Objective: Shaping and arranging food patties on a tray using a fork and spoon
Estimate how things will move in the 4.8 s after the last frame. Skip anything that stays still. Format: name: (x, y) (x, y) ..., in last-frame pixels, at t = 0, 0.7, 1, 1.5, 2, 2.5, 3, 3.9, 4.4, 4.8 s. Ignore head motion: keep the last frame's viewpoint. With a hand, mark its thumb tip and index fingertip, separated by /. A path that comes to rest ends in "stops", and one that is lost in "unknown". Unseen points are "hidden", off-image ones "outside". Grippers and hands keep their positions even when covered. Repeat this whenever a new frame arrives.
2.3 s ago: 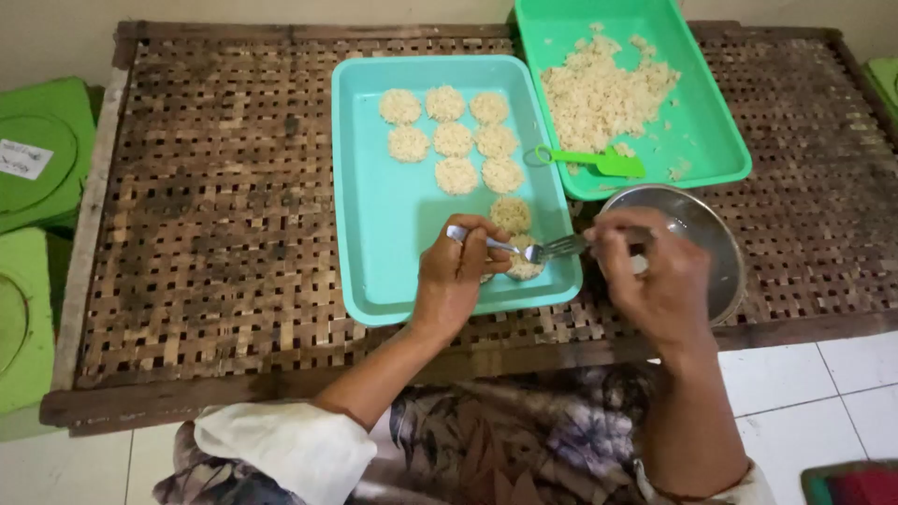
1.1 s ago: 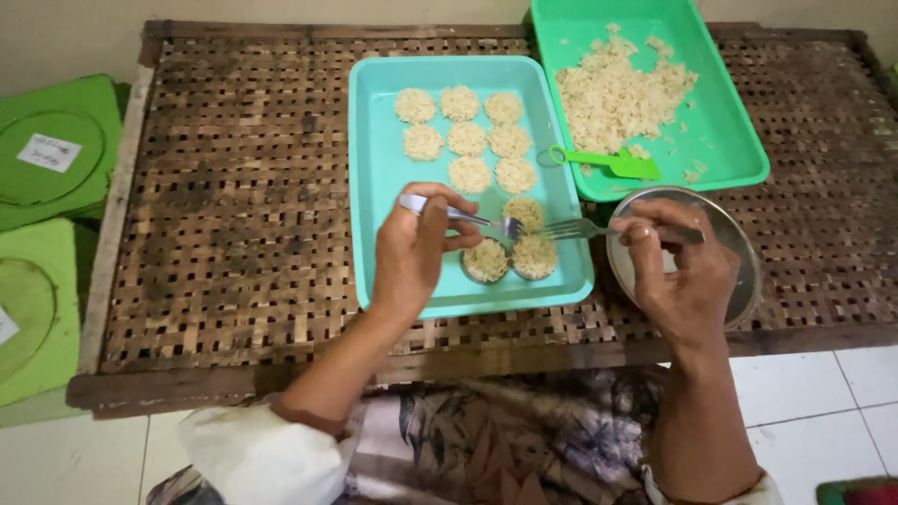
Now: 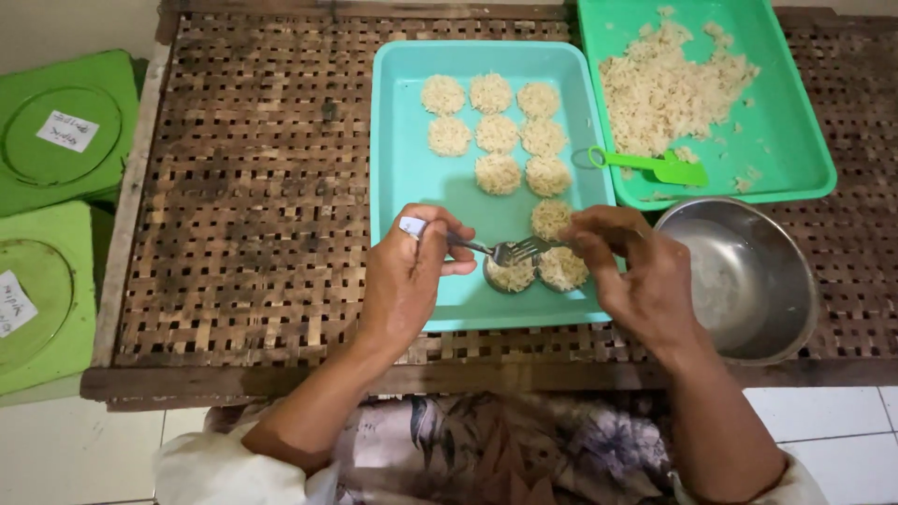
small metal fork: (457, 240) (444, 234) (450, 232) (460, 238) (436, 222) (454, 235) (451, 239) (458, 238) (445, 235) (452, 231)
large metal fork: (565, 241) (597, 237) (581, 240) (596, 238) (573, 230) (607, 243) (592, 236) (591, 241) (579, 248) (769, 136)
left hand: (435, 222)/(453, 228) (418, 215)/(435, 222) (417, 214)/(435, 216) (440, 221)/(460, 225) (402, 204)/(422, 207) (437, 223)/(451, 218) (426, 220)/(446, 227) (434, 221)/(451, 226) (416, 215)/(434, 222) (435, 222)/(448, 215)
right hand: (581, 226)/(576, 216) (608, 219)/(605, 212) (595, 224)/(588, 223) (606, 218)/(606, 215) (587, 211)/(587, 205) (614, 231)/(609, 229) (610, 217)/(602, 218) (606, 225)/(599, 224) (583, 231)/(585, 244) (802, 131)/(805, 124)

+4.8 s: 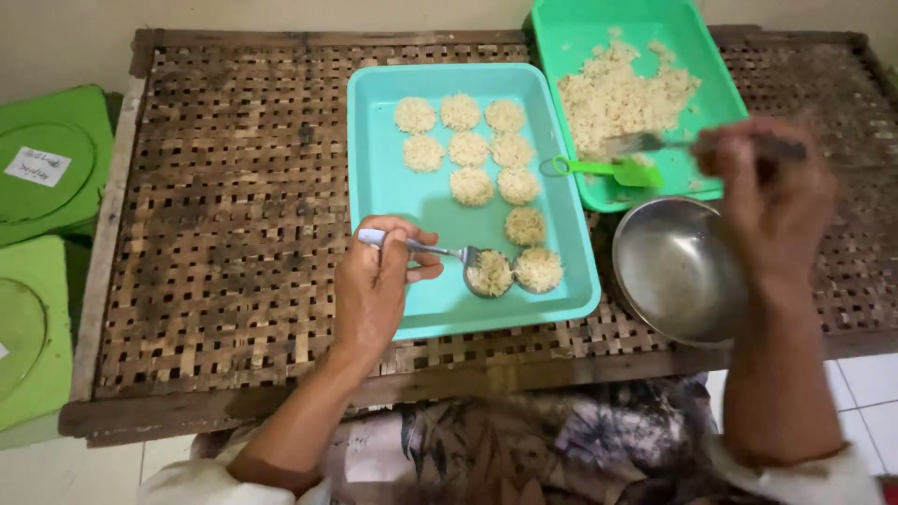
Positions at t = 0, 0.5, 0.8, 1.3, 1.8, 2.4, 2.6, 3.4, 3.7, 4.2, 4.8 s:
small metal fork: (421, 247) (425, 249) (426, 250) (424, 252) (423, 252) (422, 242) (393, 227) (426, 253) stops
large metal fork: (702, 144) (700, 120) (693, 121) (695, 114) (689, 117) (752, 106) (683, 185) (550, 250) (549, 252) (553, 248) (552, 244)
left hand: (404, 239)/(416, 232) (408, 238)/(422, 234) (410, 241)/(425, 238) (410, 239)/(423, 242) (406, 241)/(421, 240) (395, 230)/(407, 226) (354, 218)/(368, 212) (401, 238)/(417, 242) (393, 234)/(410, 237) stops
right hand: (728, 138)/(730, 132) (722, 112)/(719, 109) (714, 111)/(718, 110) (727, 111)/(732, 103) (711, 114)/(721, 108) (792, 110)/(796, 98) (723, 170)/(721, 167) (560, 237)/(551, 234) (560, 239)/(555, 239) (572, 227)/(568, 230) (574, 229)/(567, 229)

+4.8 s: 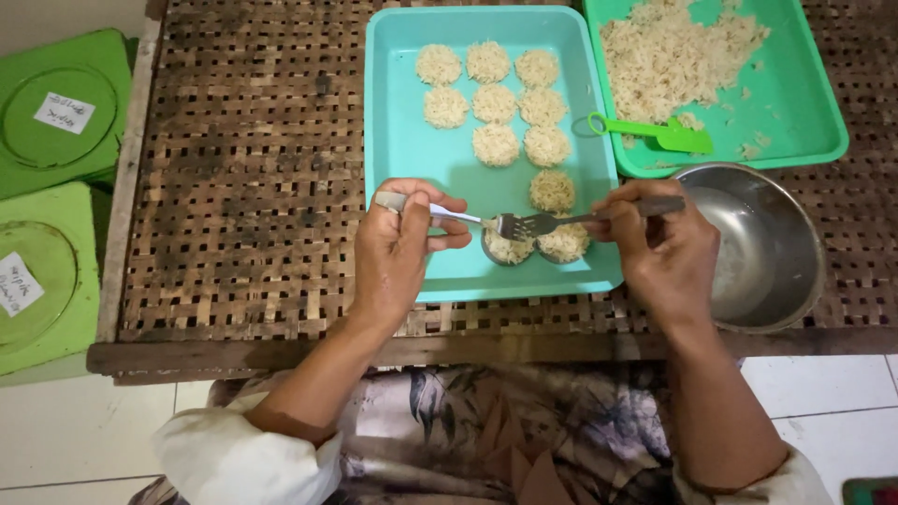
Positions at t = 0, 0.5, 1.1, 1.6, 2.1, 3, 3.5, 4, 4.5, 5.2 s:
small metal fork: (450, 213) (444, 207) (442, 204) (451, 193) (421, 198) (438, 207) (422, 204) (426, 208) (437, 212) (435, 204)
large metal fork: (593, 216) (596, 212) (613, 208) (642, 186) (611, 211) (569, 227) (573, 233) (565, 236) (586, 230) (587, 224)
left hand: (415, 193)/(434, 198) (413, 184)/(429, 188) (395, 182)/(413, 180) (394, 180)/(406, 172) (384, 174)/(401, 174) (410, 186)/(428, 190) (385, 180)/(404, 180) (393, 185)/(411, 188) (414, 196)/(425, 193) (406, 185)/(424, 190)
right hand: (621, 200)/(613, 199) (620, 196)/(613, 201) (646, 181)/(645, 180) (681, 173)/(690, 158) (636, 185)/(631, 185) (594, 208)/(580, 211) (594, 215)/(579, 223) (572, 222)/(565, 228) (611, 217)/(608, 208) (614, 208)/(598, 210)

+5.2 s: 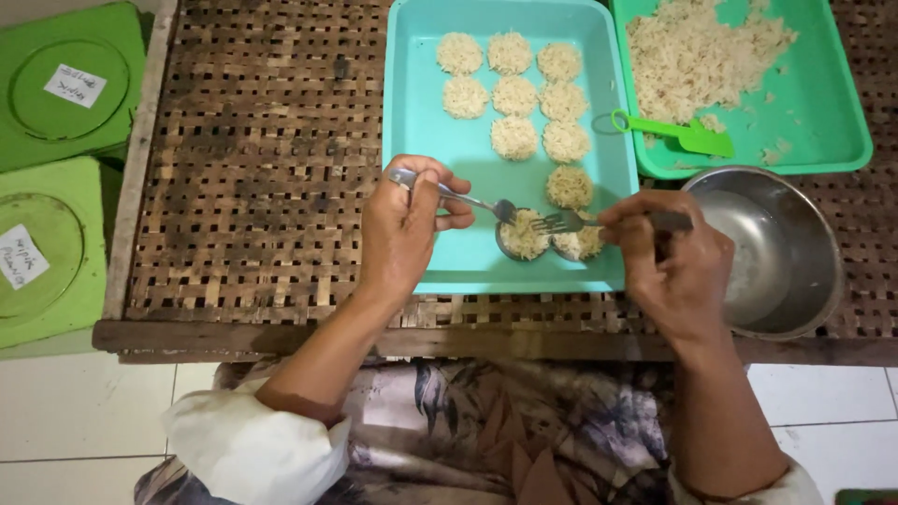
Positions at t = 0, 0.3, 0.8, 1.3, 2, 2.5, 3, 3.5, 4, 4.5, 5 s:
large metal fork: (609, 222) (602, 220) (609, 210) (612, 221) (599, 223) (597, 225) (602, 213) (587, 210) (601, 209) (611, 208) (622, 218)
left hand: (426, 173)/(444, 179) (428, 175)/(446, 181) (431, 170)/(452, 176) (441, 175)/(461, 182) (428, 176)/(446, 184) (410, 169)/(429, 173) (435, 184)/(448, 182) (435, 175)/(449, 173) (449, 181)/(460, 178) (443, 182)/(456, 179) (437, 182)/(451, 180)
right hand: (638, 207)/(622, 208) (620, 206)/(603, 212) (636, 196)/(613, 199) (638, 208)/(619, 210) (630, 208)/(604, 211) (621, 209)/(603, 212) (627, 204)/(625, 201) (590, 219)/(587, 200) (606, 208)/(612, 191) (627, 203)/(626, 194) (639, 217)/(633, 204)

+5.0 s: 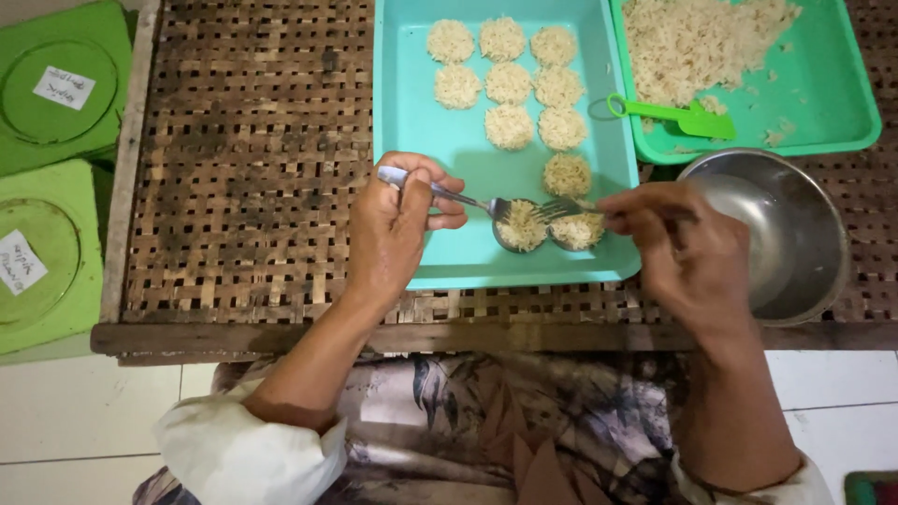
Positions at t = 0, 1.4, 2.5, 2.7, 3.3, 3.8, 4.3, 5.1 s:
small metal fork: (448, 194) (460, 206) (428, 181) (431, 189) (435, 188) (444, 191) (456, 197) (442, 197)
large metal fork: (615, 209) (622, 220) (586, 226) (581, 215) (570, 198) (571, 201) (583, 203) (589, 217)
left hand: (425, 179)/(439, 177) (443, 188)/(456, 187) (400, 162)/(414, 161) (407, 170)/(421, 171) (403, 168)/(423, 170) (414, 171)/(434, 175) (440, 181)/(452, 181) (416, 174)/(436, 182)
right hand: (631, 207)/(625, 194) (650, 225)/(630, 216) (609, 227)/(602, 216) (598, 212)/(597, 203) (583, 184)/(565, 187) (572, 193)/(566, 195) (592, 199)/(593, 187) (612, 201)/(591, 202)

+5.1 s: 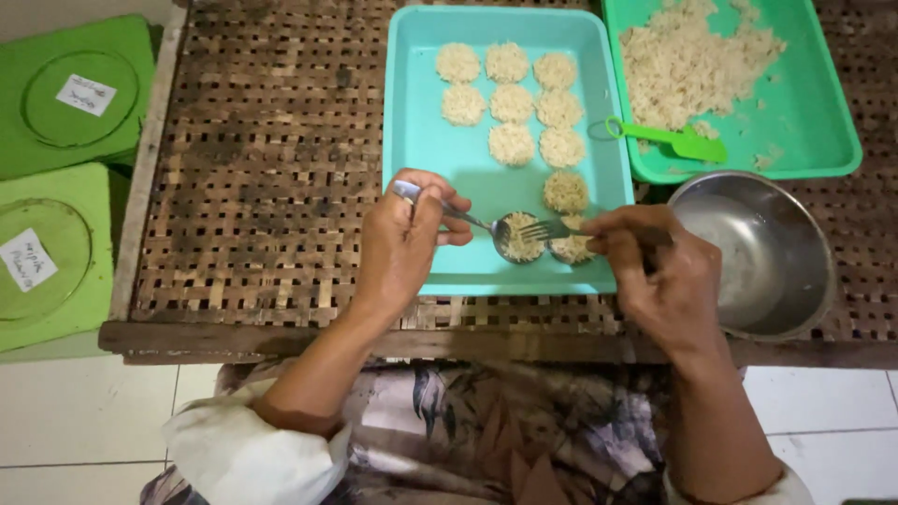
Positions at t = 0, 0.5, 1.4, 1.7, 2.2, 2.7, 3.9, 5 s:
small metal fork: (453, 210) (441, 203) (443, 207) (453, 211) (449, 204) (450, 201) (433, 194) (448, 202)
large metal fork: (595, 233) (588, 237) (578, 236) (575, 233) (597, 224) (595, 216) (570, 217) (594, 218)
left hand: (430, 188)/(448, 196) (409, 178)/(430, 185) (419, 184)/(437, 189) (430, 187)/(448, 196) (427, 189)/(441, 187) (433, 186)/(444, 184) (404, 175)/(423, 177) (428, 184)/(441, 182)
right hand: (618, 218)/(597, 219) (615, 225)/(597, 226) (592, 221)/(576, 228) (598, 216)/(575, 225) (613, 213)/(618, 205) (607, 208)/(607, 202) (588, 204)/(570, 209) (610, 217)/(609, 200)

